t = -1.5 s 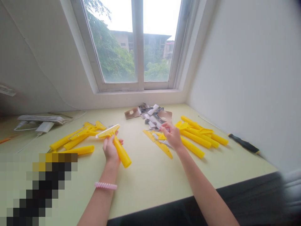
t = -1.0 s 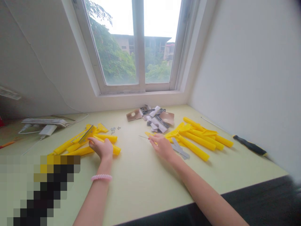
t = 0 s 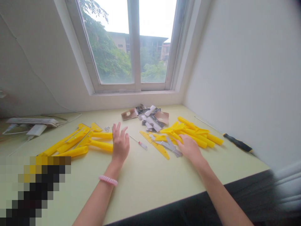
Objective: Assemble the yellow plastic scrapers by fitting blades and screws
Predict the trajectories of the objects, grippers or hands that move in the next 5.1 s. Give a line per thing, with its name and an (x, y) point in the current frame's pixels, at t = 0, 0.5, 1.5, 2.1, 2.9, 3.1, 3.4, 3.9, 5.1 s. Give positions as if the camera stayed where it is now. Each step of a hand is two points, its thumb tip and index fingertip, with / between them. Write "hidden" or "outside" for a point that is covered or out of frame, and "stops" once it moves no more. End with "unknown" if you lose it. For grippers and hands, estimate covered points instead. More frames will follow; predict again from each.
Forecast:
yellow scraper handle: (183, 142) (148, 155) (141, 168) (141, 168) (133, 170) (132, 170) (133, 169) (134, 167) (130, 174)
metal scraper blade: hidden hidden (162, 139) (153, 135) (149, 141) (150, 140) (152, 137) (142, 137) (140, 141)
left hand: (127, 134)/(128, 128) (139, 137)/(142, 137) (144, 144)/(146, 144) (144, 144)/(145, 143) (145, 145)/(147, 140) (146, 145)/(147, 140) (145, 146)/(147, 141) (142, 141)/(143, 139) (138, 140)/(140, 143)
right hand: (178, 140)/(178, 136) (144, 153)/(145, 147) (159, 133)/(159, 136) (157, 129)/(156, 130) (148, 137)/(145, 137) (149, 137)/(145, 136) (153, 134)/(153, 132) (149, 137)/(149, 135) (144, 144)/(146, 147)

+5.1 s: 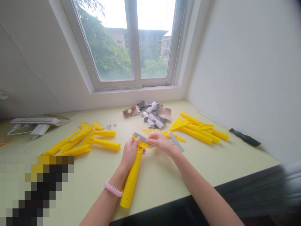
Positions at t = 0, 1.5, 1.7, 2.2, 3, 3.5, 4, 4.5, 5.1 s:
metal scraper blade: (142, 139) (154, 127) (151, 133) (146, 141) (144, 142) (141, 139) (138, 138) stops
left hand: (141, 137)/(143, 140) (143, 139)/(144, 139) (144, 140)/(145, 140) (145, 141)/(145, 140) (144, 141)/(145, 143) (142, 138)/(141, 140) (139, 137)/(138, 139) (138, 137)/(137, 139) (137, 137)/(135, 140)
right hand: (147, 141)/(148, 144) (155, 128)/(153, 127) (152, 132)/(151, 134) (148, 140)/(146, 141) (145, 142)/(147, 143) (146, 143)/(149, 147) (146, 140)/(146, 145) (147, 140)/(147, 144) (165, 135)/(162, 134)

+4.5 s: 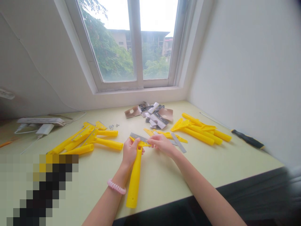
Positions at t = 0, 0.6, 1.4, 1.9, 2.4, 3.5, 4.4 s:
yellow plastic clamp plate: (166, 135) (164, 134) (157, 132) (148, 137) (145, 143) (151, 143) hidden
right hand: (149, 140)/(149, 144) (167, 136)/(163, 134) (159, 126)/(159, 126) (151, 140)/(149, 139) (149, 142)/(148, 144) (147, 144)/(143, 144) (148, 148)/(147, 149)

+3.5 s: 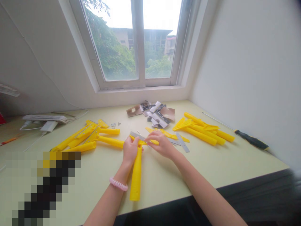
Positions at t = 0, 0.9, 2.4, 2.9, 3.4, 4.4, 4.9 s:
metal scraper blade: (139, 137) (140, 138) (146, 142) (145, 141) (141, 137) (135, 133) (134, 133)
yellow plastic clamp plate: (153, 142) hidden (156, 141) (153, 139) (148, 137) (143, 138) (142, 138)
left hand: (139, 137)/(138, 139) (141, 137)/(139, 140) (145, 141)/(144, 141) (144, 140)/(143, 141) (145, 140)/(144, 141) (141, 138)/(141, 138) (139, 139)/(142, 138)
right hand: (149, 142)/(145, 143) (150, 146)/(149, 148) (149, 132)/(148, 133) (156, 140)/(157, 138) (149, 136)/(151, 133) (148, 140)/(146, 140) (148, 141)/(145, 140)

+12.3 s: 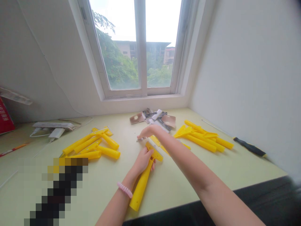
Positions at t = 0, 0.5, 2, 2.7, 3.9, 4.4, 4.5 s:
yellow scraper handle: (143, 179) (143, 180) (143, 176) (143, 177) (135, 163) (137, 164) (137, 164)
yellow plastic clamp plate: (154, 151) (154, 151) (153, 149) (154, 152) (128, 141) (132, 140) (133, 141)
bunch of small screws: (132, 139) (140, 140) (140, 140) (140, 140) (140, 140) hidden hidden
left hand: (154, 150)/(154, 149) (153, 150)/(155, 149) (153, 148)/(154, 148) (153, 149)/(154, 146) (129, 140)/(130, 142) (132, 140)/(133, 142) (133, 140)/(134, 142)

